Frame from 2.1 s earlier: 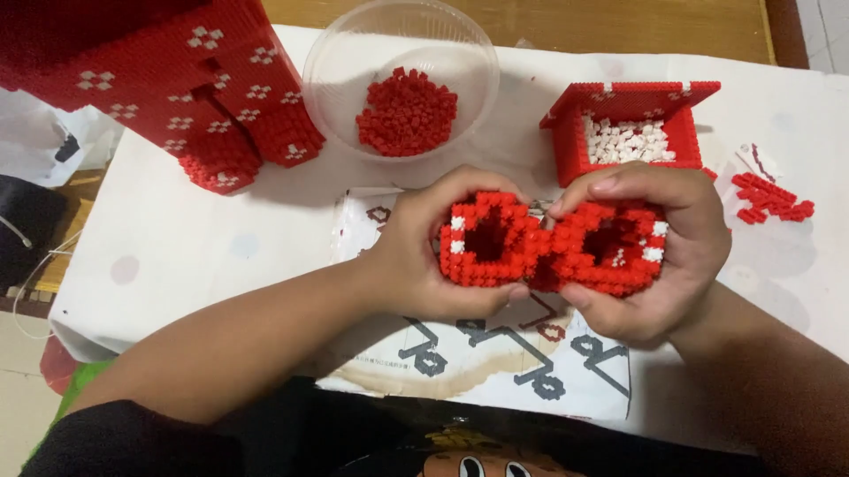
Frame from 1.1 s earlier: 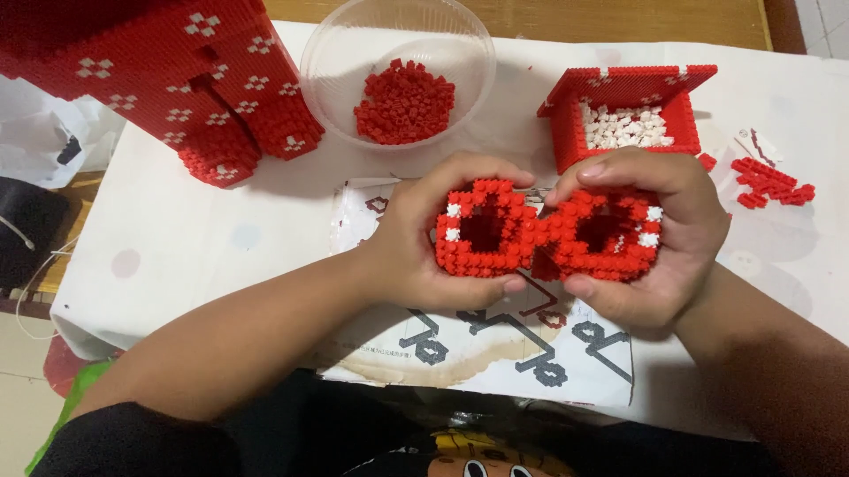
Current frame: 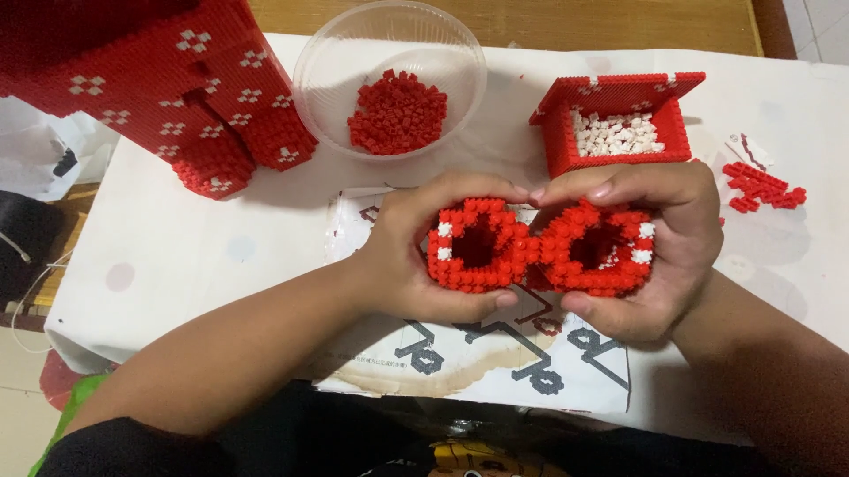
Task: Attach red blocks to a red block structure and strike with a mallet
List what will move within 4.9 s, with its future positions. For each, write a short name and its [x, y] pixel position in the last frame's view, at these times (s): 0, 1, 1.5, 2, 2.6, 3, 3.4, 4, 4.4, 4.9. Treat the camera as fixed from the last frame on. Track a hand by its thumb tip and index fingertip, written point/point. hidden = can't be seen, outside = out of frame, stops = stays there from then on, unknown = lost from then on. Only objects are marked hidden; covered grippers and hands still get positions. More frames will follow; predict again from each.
red hollow block piece with white flower: [476, 246] [479, 243] [479, 242] [478, 227] [446, 236] [449, 230] [456, 227] [476, 202] [481, 179] [489, 190]
red hollow block piece with white flower: [593, 249] [592, 247] [591, 245] [587, 235] [583, 247] [579, 237] [574, 231] [597, 181] [594, 158] [617, 144]
left hand: [510, 303]/[514, 196] [517, 307]/[519, 195] [516, 308]/[518, 193] [514, 292]/[518, 186] [429, 143]/[508, 159] [416, 128]/[497, 160] [418, 143]/[483, 155] [407, 127]/[492, 100] [474, 295]/[446, 82] [479, 295]/[463, 92]
right hand: [570, 296]/[605, 196] [668, 312]/[609, 174] [666, 305]/[584, 159] [649, 265]/[587, 147] [642, 160]/[531, 175] [601, 140]/[526, 150] [618, 179]/[538, 139] [680, 99]/[581, 65] [646, 254]/[634, 23] [672, 227]/[619, 28]

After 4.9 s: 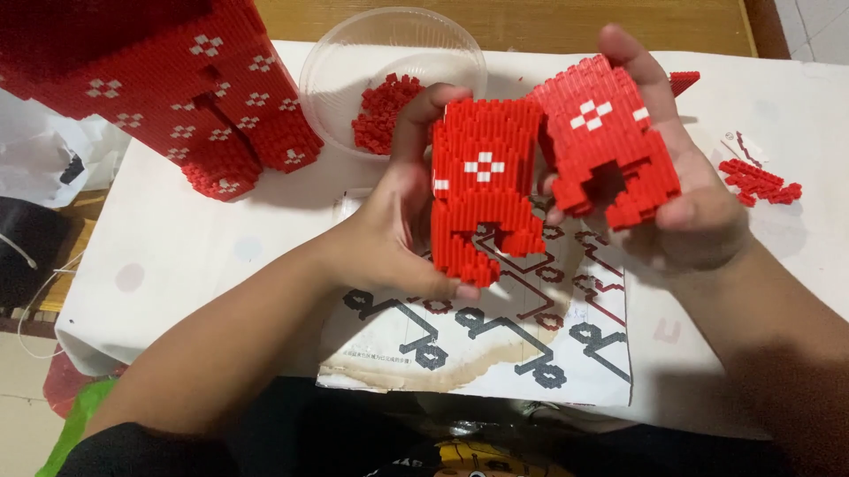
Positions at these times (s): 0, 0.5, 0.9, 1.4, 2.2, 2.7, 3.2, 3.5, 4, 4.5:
red hollow block piece with white flower: [486, 188] [467, 209] [445, 172] [453, 179] [415, 153] [506, 174] [500, 187] [442, 219] [463, 266] [453, 243]
red hollow block piece with white flower: [605, 142] [595, 165] [603, 157] [580, 174] [536, 232] [528, 253] [528, 253] [540, 222] [573, 152] [554, 201]
left hand: [477, 289]/[460, 95] [449, 167]/[487, 129] [399, 124]/[456, 73] [416, 132]/[451, 89] [342, 123]/[374, 42] [477, 209]/[450, 127] [494, 226]/[462, 131] [441, 212]/[449, 123] [487, 269]/[493, 167] [508, 274]/[493, 128]
right hand: [658, 219]/[607, 34] [632, 170]/[586, 92] [669, 171]/[589, 63] [626, 160]/[589, 67] [536, 257]/[516, 197] [547, 226]/[547, 154] [545, 251]/[547, 150] [537, 265]/[517, 166] [566, 190]/[611, 104] [540, 258]/[584, 181]

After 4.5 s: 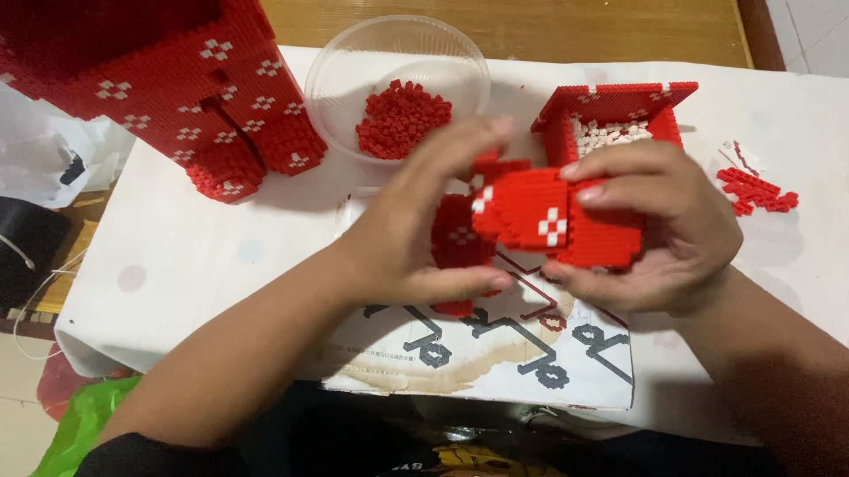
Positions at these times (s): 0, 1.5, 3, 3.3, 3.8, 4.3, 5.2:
red hollow block piece with white flower: [458, 252] [458, 252] [455, 276] [456, 264] [361, 167] [399, 187] [446, 221]
red hollow block piece with white flower: [557, 212] [523, 223] [623, 292] [635, 296] [642, 293] [660, 276] [639, 286]
left hand: [511, 283]/[498, 140] [488, 236]/[473, 160] [456, 355]/[515, 223] [461, 343]/[514, 213] [269, 194]/[335, 144] [354, 233]/[403, 112] [476, 324]/[470, 156]
right hand: [542, 267]/[586, 192] [633, 202]/[653, 200] [607, 287]/[567, 258] [626, 278]/[597, 250] [636, 261]/[615, 238] [653, 247]/[645, 219] unknown

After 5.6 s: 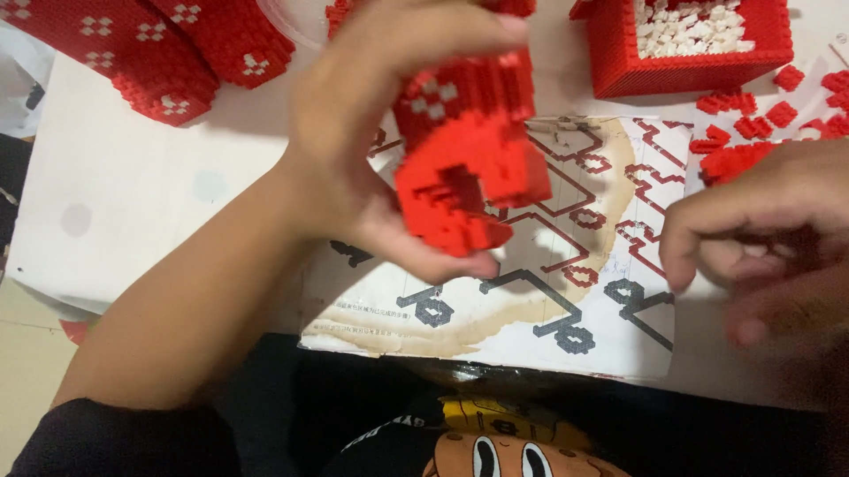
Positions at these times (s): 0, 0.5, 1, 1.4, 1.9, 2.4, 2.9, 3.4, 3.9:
red hollow block piece with white flower: [467, 146] [370, 97] [419, 139] [403, 131] [401, 130] [388, 121] [398, 125] [417, 131] [430, 136]
red hollow block piece with white flower: [743, 166] [791, 219] [828, 204] [808, 203] [785, 202] [797, 187] [822, 151] stops
left hand: [495, 279]/[495, 39] [271, 155]/outside [323, 177]/[478, 54] [282, 150]/[454, 47] [274, 153]/[454, 46] [253, 135]/[444, 40] [285, 157]/[453, 43] [319, 154]/[478, 54] [348, 162]/[492, 63]
right hand: [733, 353]/[695, 300] [724, 270]/[750, 175] [755, 200]/[773, 142] [643, 235]/[639, 227] [698, 263]/[750, 214] [786, 220]/[799, 156] [551, 228]/[549, 208] [554, 250]/[523, 153] [548, 254]/[517, 141]

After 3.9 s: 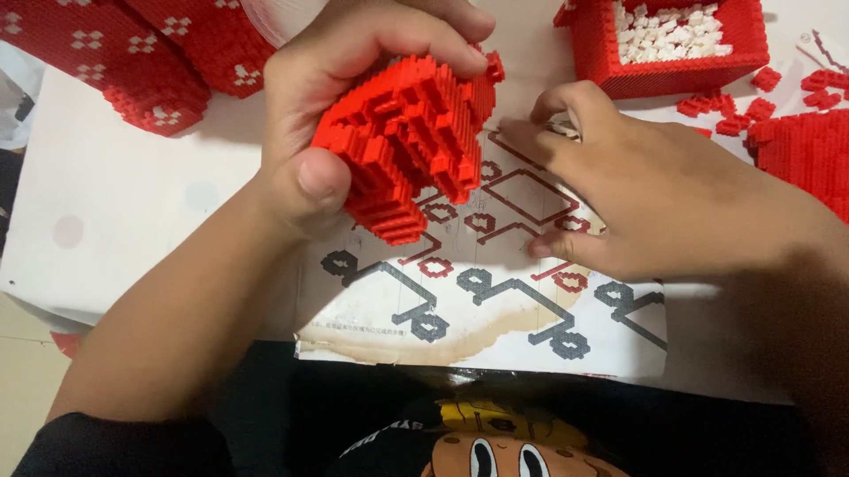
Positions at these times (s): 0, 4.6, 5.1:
red hollow block piece with white flower: [405, 143] [338, 139] [338, 139]
red hollow block piece with white flower: [807, 156] [557, 145] [529, 157]
left hand: [314, 178]/[468, 64] [554, 121]/[558, 45] [529, 134]/[529, 60]

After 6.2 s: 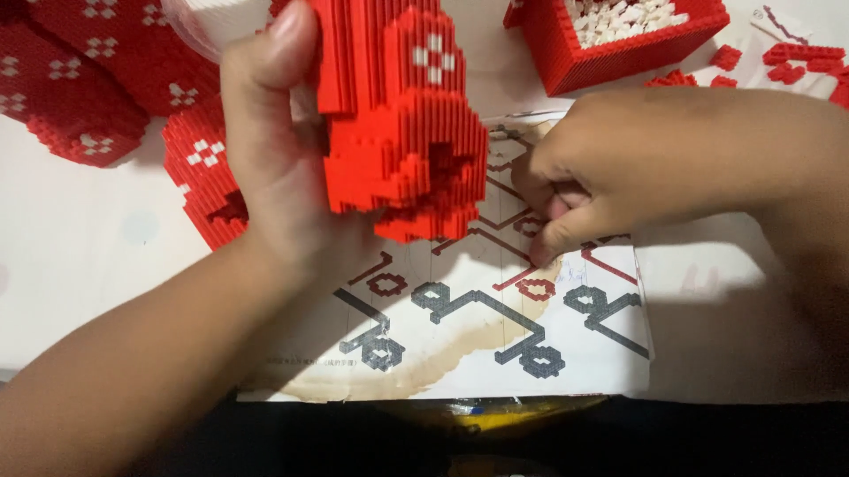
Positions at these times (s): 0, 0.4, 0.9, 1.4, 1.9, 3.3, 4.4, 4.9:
red hollow block piece with white flower: [398, 119] [446, 123] [417, 121] [474, 178] [471, 233] [477, 128] [434, 105] [453, 106]
left hand: [291, 23]/[356, 50] [369, 34]/[468, 23] [322, 21]/[445, 9] [437, 110]/[519, 107] [351, 220]/[563, 201] [471, 197]/[492, 115] [438, 111]/[441, 108] [491, 148]/[486, 67]
right hand: [545, 266]/[594, 222] [548, 265]/[575, 226] [558, 286]/[617, 208] [566, 284]/[551, 238] [550, 269]/[602, 215] [526, 218]/[551, 220] [609, 212]/[654, 203] unknown

